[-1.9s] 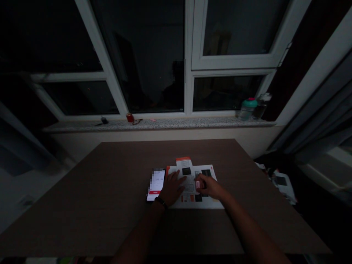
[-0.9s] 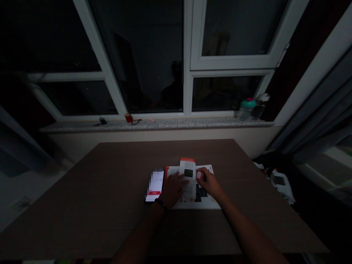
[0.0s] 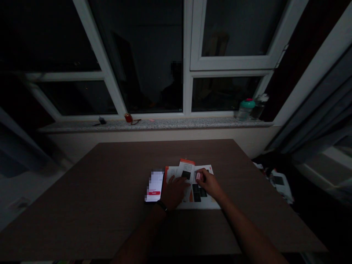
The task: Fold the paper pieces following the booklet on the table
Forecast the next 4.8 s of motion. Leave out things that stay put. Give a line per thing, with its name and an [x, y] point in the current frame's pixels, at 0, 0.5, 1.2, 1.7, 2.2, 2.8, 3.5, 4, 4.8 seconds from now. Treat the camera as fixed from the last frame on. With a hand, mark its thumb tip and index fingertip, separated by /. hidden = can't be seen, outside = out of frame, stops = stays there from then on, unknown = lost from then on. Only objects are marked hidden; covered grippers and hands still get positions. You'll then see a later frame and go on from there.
left hand: [181, 192]/[190, 186] [186, 192]/[190, 188] stops
right hand: [199, 180]/[197, 174] [196, 182]/[198, 176] [195, 182]/[196, 176] [198, 177]/[199, 173] [199, 178]/[198, 173] [196, 181]/[197, 176] [198, 178]/[198, 174] [201, 175]/[204, 168] [201, 174]/[202, 170]

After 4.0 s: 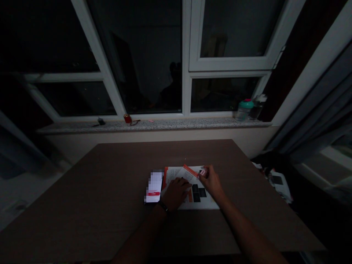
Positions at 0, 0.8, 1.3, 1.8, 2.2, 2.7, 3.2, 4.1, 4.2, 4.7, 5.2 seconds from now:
right hand: [201, 175]/[203, 169] [201, 174]/[201, 170] [200, 176]/[201, 172] [198, 177]/[197, 179] [196, 181]/[194, 182] [200, 176]/[199, 177] [198, 175]/[197, 177] [199, 175]/[199, 177] [198, 176]/[199, 177] [195, 182]/[195, 185] [195, 185]/[195, 188]

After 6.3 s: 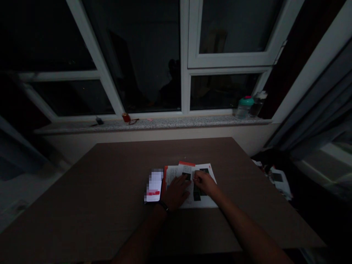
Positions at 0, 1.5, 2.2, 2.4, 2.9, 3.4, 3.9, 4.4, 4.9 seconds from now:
right hand: [197, 181]/[197, 182] [196, 179]/[197, 179] [197, 179]/[199, 180] [197, 179]/[198, 180] [196, 183]/[196, 184] [195, 186]/[195, 187] [196, 190]/[196, 190] [196, 190]/[198, 191] [195, 187]/[198, 188]

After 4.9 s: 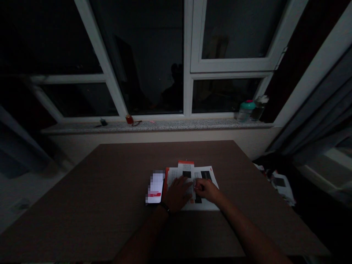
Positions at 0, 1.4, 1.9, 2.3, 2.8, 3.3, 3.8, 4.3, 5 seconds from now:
printed paper piece with orange edge: [186, 180] [185, 180] [186, 180] [186, 181] [186, 181] [187, 183] [187, 184] [189, 184] [193, 184]
small red and white eraser: hidden hidden [195, 186] hidden hidden hidden hidden [200, 179] [199, 181]
left hand: [189, 196]/[193, 184] [189, 193]/[191, 181] [189, 195]/[191, 184] [189, 195]/[191, 183] [189, 195]/[192, 183] [190, 199]/[192, 188] [190, 200]/[192, 185] [192, 198]/[192, 186] [180, 187]/[183, 177]
right hand: [196, 190]/[199, 190] [196, 194]/[198, 194] [196, 189]/[197, 189] [196, 184]/[196, 185] [196, 184]/[196, 186] [195, 186]/[197, 189] [196, 186]/[196, 187] [200, 182]/[200, 182] [201, 182]/[200, 181]

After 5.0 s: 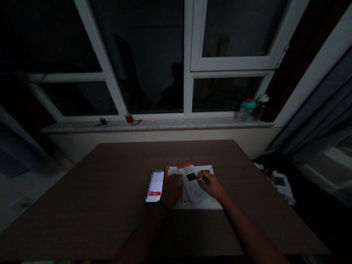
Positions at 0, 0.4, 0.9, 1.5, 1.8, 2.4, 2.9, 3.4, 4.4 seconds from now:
printed paper piece with orange edge: [193, 183] [193, 183] [192, 184] [192, 185] [192, 185] [185, 179] [185, 180] [182, 182] [192, 184]
small red and white eraser: [200, 180] [200, 181] hidden hidden hidden hidden [208, 176] [205, 178] [211, 172]
left hand: [180, 186]/[183, 176] [181, 185]/[182, 172] [189, 191]/[190, 175] [189, 196]/[193, 178] [188, 193]/[188, 174] [182, 184]/[181, 177] [187, 191]/[189, 181] [187, 187]/[186, 180] [192, 195]/[193, 186]
right hand: [201, 181]/[200, 180] [200, 183]/[198, 182] [198, 181]/[197, 186] [198, 184]/[198, 186] [198, 186]/[198, 188] [208, 179]/[209, 181] [207, 178]/[205, 176] [203, 180]/[201, 179] [208, 175]/[207, 170]

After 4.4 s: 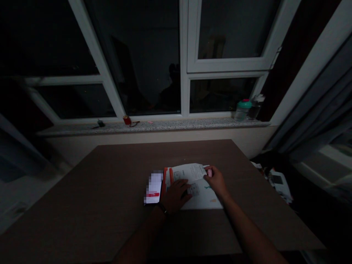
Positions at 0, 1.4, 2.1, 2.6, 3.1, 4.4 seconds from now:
small red and white eraser: [210, 172] [208, 169] [196, 181] hidden hidden hidden
left hand: [191, 196]/[191, 186] [191, 196]/[193, 185] [180, 181]/[182, 173] [183, 191]/[186, 180] [184, 185]/[185, 176] [185, 177]/[186, 179]
right hand: [206, 176]/[205, 170] [207, 171]/[206, 167] [195, 184]/[193, 182] [201, 177]/[205, 182] [199, 176]/[198, 178] [192, 179]/[193, 181]

